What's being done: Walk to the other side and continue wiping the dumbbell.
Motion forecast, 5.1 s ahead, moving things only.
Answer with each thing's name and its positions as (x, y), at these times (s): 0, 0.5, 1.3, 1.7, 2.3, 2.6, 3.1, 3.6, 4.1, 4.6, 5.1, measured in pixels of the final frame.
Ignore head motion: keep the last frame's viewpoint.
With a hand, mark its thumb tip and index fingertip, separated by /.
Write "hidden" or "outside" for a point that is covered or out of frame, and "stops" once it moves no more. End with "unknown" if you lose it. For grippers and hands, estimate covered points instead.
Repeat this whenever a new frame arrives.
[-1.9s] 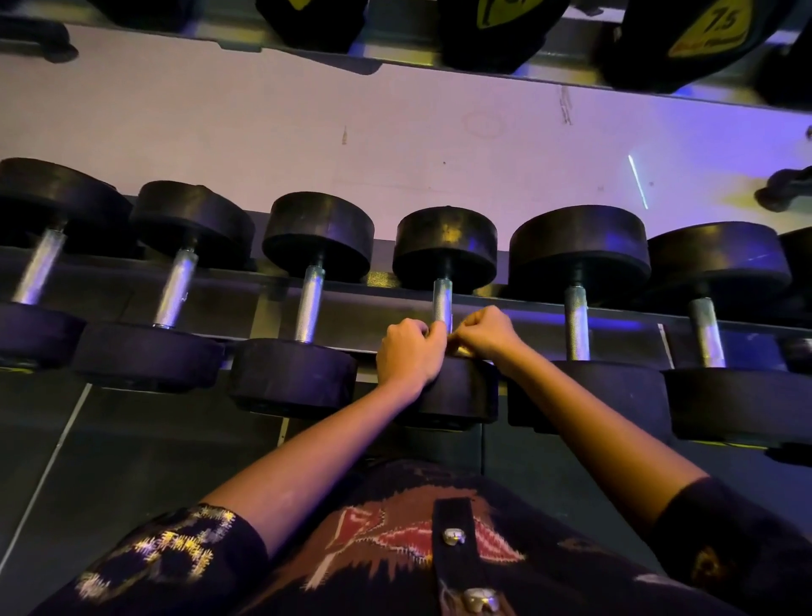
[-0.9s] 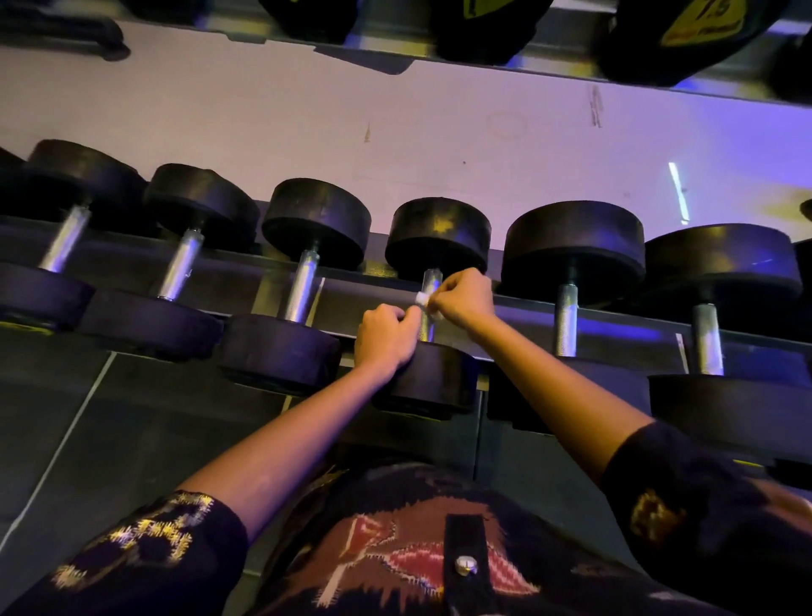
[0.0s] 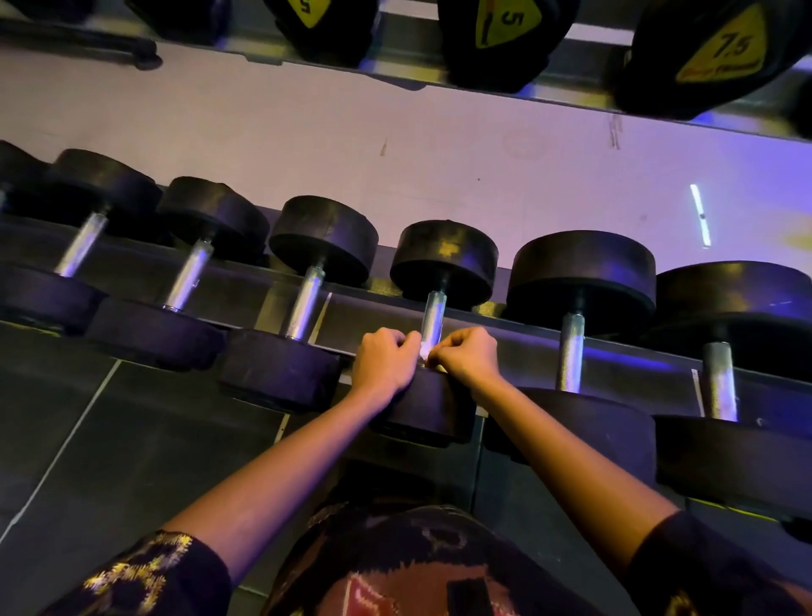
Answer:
small white wipe: (429, 354) (471, 317) (586, 377) (577, 340) (576, 327) (576, 383) (576, 377) (574, 377) (574, 366) (564, 356) (568, 368)
left hand: (415, 334)/(416, 363) (450, 314)/(443, 334) (579, 373)/(571, 399) (593, 375)/(562, 409) (586, 373)/(558, 400) (575, 366)/(562, 390) (578, 364)/(564, 393) (572, 364)/(562, 393) (576, 363)/(565, 396) stops
right hand: (430, 360)/(434, 359) (474, 325)/(472, 318) (584, 386)/(601, 373) (584, 348)/(589, 346) (585, 329)/(588, 323) (583, 390)/(586, 388) (580, 390)/(588, 388) (578, 388)/(584, 386) (579, 377)/(585, 373) (572, 355)/(579, 357) (574, 359)/(573, 359)

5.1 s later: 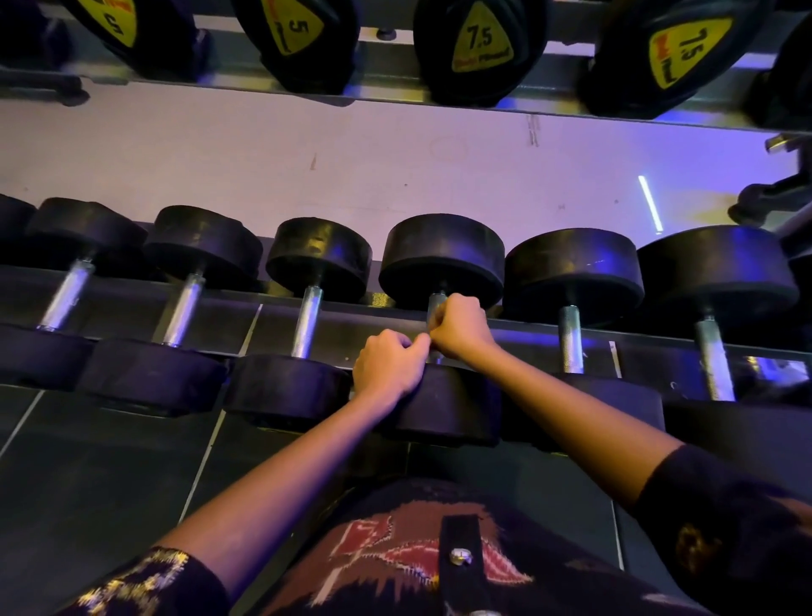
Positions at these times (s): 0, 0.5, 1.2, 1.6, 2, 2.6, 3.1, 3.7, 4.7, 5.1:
small white wipe: (431, 343) (434, 354) (441, 346) (438, 301) (440, 305) (438, 350) (437, 353) (445, 345) (436, 358) (416, 330)
right hand: (434, 334)/(434, 334) (439, 355)/(448, 353) (442, 352)/(449, 350) (443, 304)/(447, 303) (442, 306)/(452, 307) (446, 362)/(448, 360) (447, 365)/(448, 362) (450, 357)/(452, 349) (446, 365)/(443, 361) (421, 326)/(421, 325)

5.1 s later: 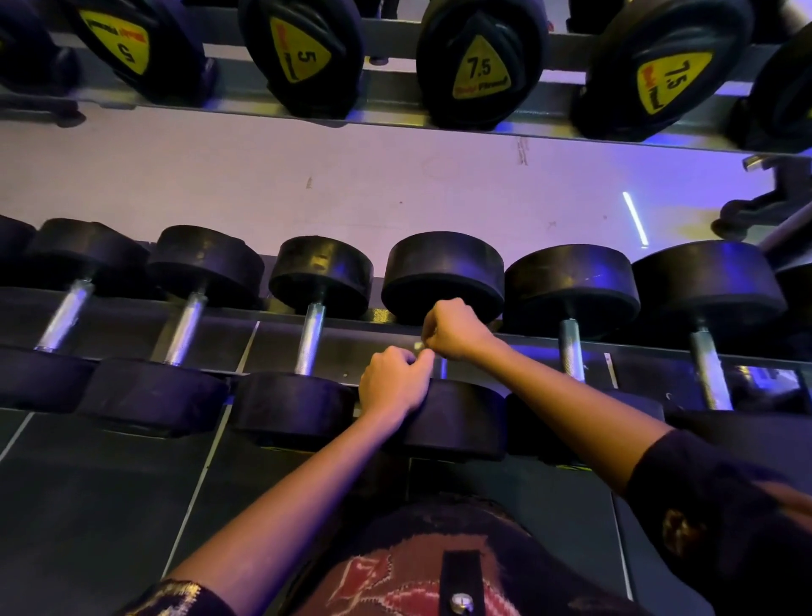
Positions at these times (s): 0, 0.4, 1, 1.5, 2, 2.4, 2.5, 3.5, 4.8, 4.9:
small white wipe: (420, 345) (430, 329) (441, 330) (444, 319) (448, 317) (446, 369) (446, 353) (532, 334) (581, 333) (574, 332)
left hand: (425, 349)/(418, 383) (425, 349)/(416, 385) (425, 351)/(421, 380) (426, 352)/(421, 381) (426, 352)/(416, 384) (432, 351)/(421, 382) (434, 353)/(423, 382) (510, 336)/(503, 364) (594, 370)/(574, 394) (595, 371)/(576, 394)
right hand: (425, 341)/(425, 340) (429, 327)/(436, 326) (446, 338)/(448, 330) (451, 328)/(452, 318) (454, 330)/(455, 320) (448, 377)/(449, 374) (456, 356)/(452, 351) (542, 341)/(544, 337) (589, 337)/(590, 330) (586, 339)/(584, 329)

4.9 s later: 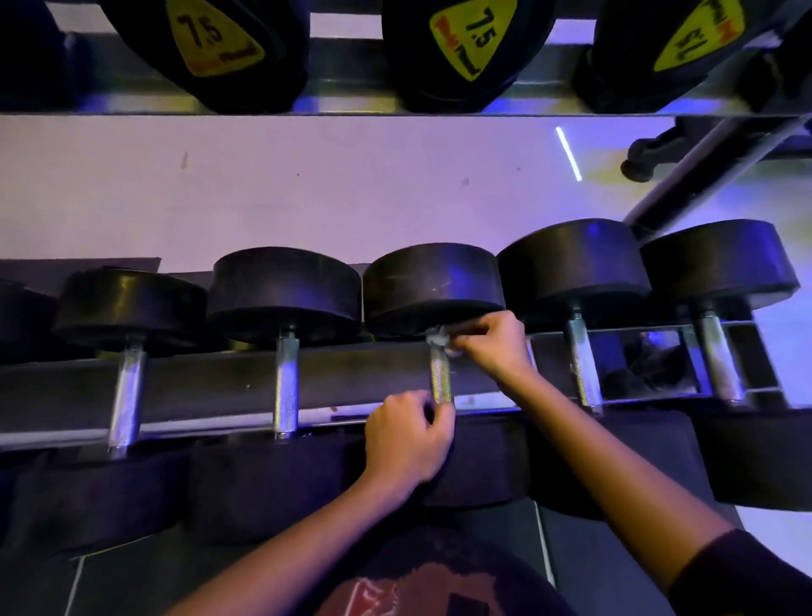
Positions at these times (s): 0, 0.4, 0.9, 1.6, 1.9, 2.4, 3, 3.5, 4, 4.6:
small white wipe: (441, 340) (451, 352) (462, 360) (447, 352) (451, 392) (448, 394) (444, 390) (451, 394) (454, 398) (439, 346)
right hand: (453, 347)/(452, 335) (457, 362)/(459, 349) (472, 376)/(469, 363) (448, 363)/(452, 351) (455, 398)/(458, 393) (455, 389)/(444, 384) (448, 389)/(443, 385) (459, 401)/(463, 396) (469, 409)/(467, 404) (444, 340)/(448, 339)

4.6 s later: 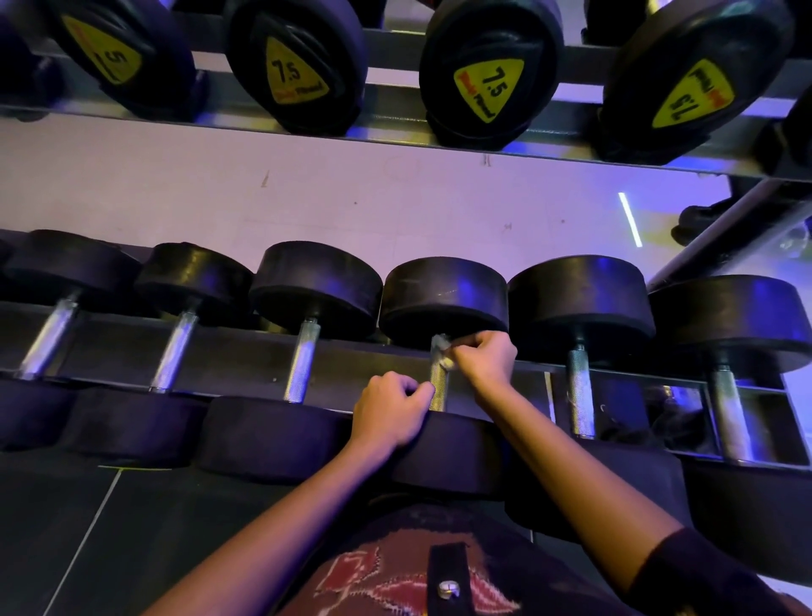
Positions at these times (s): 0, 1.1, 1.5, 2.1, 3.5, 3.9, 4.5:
small white wipe: (443, 352) (447, 400) (439, 376) (439, 399) (445, 349) stops
right hand: (448, 347)/(451, 347) (464, 412)/(460, 404) (450, 383)/(450, 381) (446, 406)/(451, 406) (453, 355)/(454, 353) (443, 352)/(451, 357) (453, 357)/(453, 351)

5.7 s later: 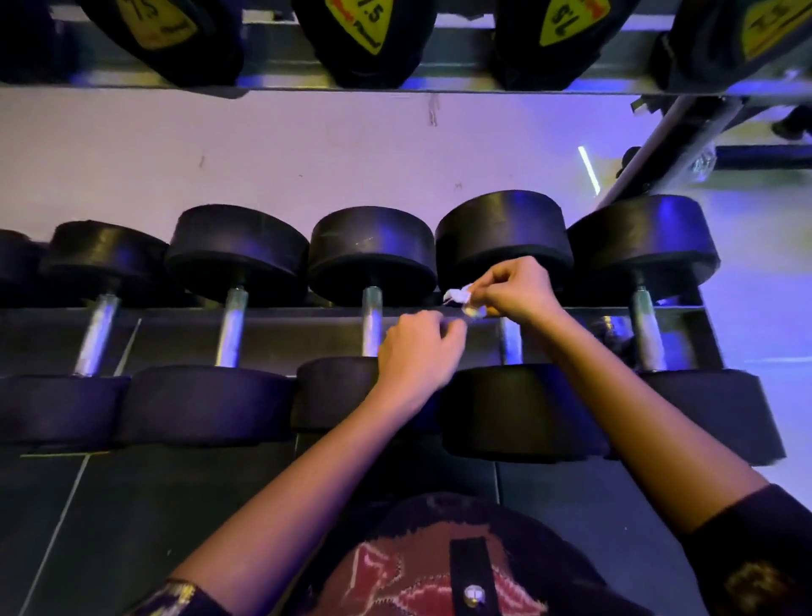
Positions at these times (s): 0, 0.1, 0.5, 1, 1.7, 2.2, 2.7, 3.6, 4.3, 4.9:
small white wipe: (462, 300) (498, 295) (515, 301) (513, 318) (508, 303) (508, 301) (507, 297) (513, 334) (531, 304) (515, 304)
left hand: (457, 315)/(448, 334) (487, 319)/(480, 342) (527, 325)/(519, 361) (528, 333)/(519, 370) (529, 337)/(513, 369) (533, 334)/(518, 369) (533, 333)/(518, 365) (530, 335)/(511, 365) stops
right hand: (476, 306)/(472, 299) (512, 301)/(509, 296) (519, 300)/(525, 301) (522, 319)/(521, 318) (520, 301)/(514, 295) (526, 298)/(515, 294) (514, 293)/(513, 293) (529, 336)/(522, 334) (541, 317)/(541, 305) (512, 314)/(522, 309)

